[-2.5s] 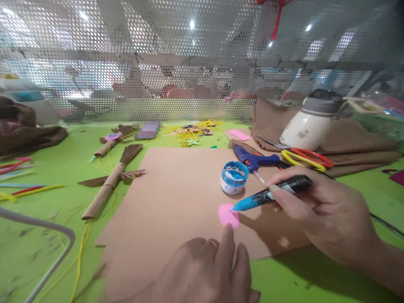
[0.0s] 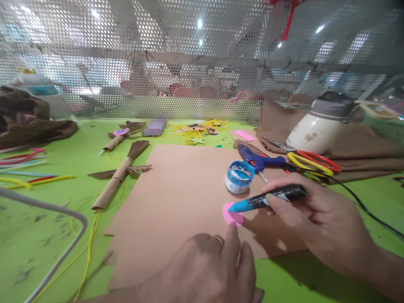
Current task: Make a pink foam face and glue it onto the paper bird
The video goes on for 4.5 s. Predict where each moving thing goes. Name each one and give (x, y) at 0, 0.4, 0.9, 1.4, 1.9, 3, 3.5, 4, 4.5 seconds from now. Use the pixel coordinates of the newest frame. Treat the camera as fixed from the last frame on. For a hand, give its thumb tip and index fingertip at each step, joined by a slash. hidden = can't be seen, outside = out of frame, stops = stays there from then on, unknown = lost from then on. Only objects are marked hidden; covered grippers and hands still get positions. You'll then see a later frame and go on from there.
left hand: (262, 283)/(241, 255) (262, 280)/(241, 255) (262, 288)/(240, 256) (261, 287)/(241, 253) (266, 296)/(245, 247) (258, 277)/(242, 254) stops

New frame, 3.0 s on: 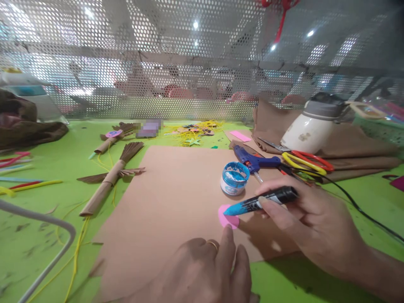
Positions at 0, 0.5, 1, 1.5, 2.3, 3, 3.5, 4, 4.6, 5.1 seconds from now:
black marker with blue paint-covered tip: (260, 202) (261, 202) (261, 201) (262, 202) (260, 156) (291, 148) (268, 189) (258, 195) stops
left hand: (255, 282)/(238, 259) (256, 284)/(237, 258) (255, 282)/(236, 257) (255, 282)/(235, 259) (249, 293)/(233, 273) (249, 293)/(232, 271) (250, 287)/(234, 266) (255, 285)/(238, 256) (254, 288)/(236, 259) (262, 302)/(241, 258)
right hand: (263, 202)/(262, 198) (263, 203)/(260, 198) (264, 204)/(262, 198) (263, 205)/(262, 199) (262, 149)/(262, 153) (301, 139)/(296, 143) (271, 185)/(268, 186) (258, 195)/(257, 193) stops

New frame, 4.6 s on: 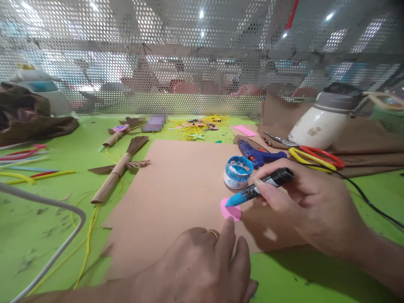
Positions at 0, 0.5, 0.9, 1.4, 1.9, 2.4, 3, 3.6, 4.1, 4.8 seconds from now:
black marker with blue paint-covered tip: (259, 188) (258, 188) (258, 189) (258, 189) (258, 190) (258, 189) (258, 188) (268, 184) (267, 183) (263, 184)
left hand: (252, 275)/(236, 249) (259, 289)/(240, 248) (249, 274)/(236, 250) (253, 270)/(237, 244) (250, 274)/(238, 246) (250, 269)/(237, 245) (250, 270)/(237, 244) (249, 270)/(238, 244) (247, 267)/(237, 242) (249, 265)/(236, 241)
right hand: (260, 185)/(258, 187) (258, 188)/(256, 189) (259, 189)/(258, 189) (260, 188)/(259, 191) (257, 188)/(257, 190) (257, 187)/(258, 190) (258, 185)/(260, 191) (265, 181)/(268, 185) (266, 176)/(268, 181) (264, 179)/(262, 182)

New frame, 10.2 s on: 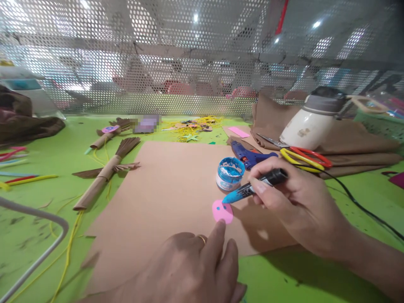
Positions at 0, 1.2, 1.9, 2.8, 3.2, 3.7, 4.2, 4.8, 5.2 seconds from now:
black marker with blue paint-covered tip: (254, 187) (254, 187) (258, 188) (256, 187) (254, 188) (254, 190) (256, 193) (276, 172) (255, 158)
left hand: (238, 273)/(224, 251) (237, 273)/(227, 247) (236, 272)/(230, 249) (238, 277)/(229, 251) (240, 270)/(228, 251) (239, 275)/(228, 250) (236, 273)/(226, 252) (237, 272)/(225, 251) (234, 290)/(216, 285)
right hand: (255, 184)/(253, 184) (252, 184)/(251, 186) (255, 186)/(257, 191) (254, 182)/(255, 187) (251, 183)/(251, 186) (252, 187)/(252, 192) (254, 190)/(255, 196) (278, 166)/(275, 171) (257, 149)/(257, 156)

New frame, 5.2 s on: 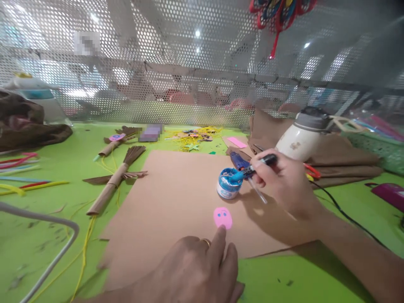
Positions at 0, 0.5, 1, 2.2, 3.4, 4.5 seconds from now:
black marker with blue paint-covered tip: (252, 170) (247, 169) (277, 168) (251, 194) (251, 198) (255, 194)
left hand: (235, 287)/(219, 283) (236, 280)/(220, 269) (239, 272)/(224, 256) (240, 272)/(226, 257) (242, 278)/(227, 261) (240, 274)/(227, 255)
right hand: (254, 162)/(254, 168) (244, 169)/(243, 171) (290, 159)/(286, 162) (250, 190)/(249, 192) (251, 197)/(250, 199) (255, 188)/(253, 190)

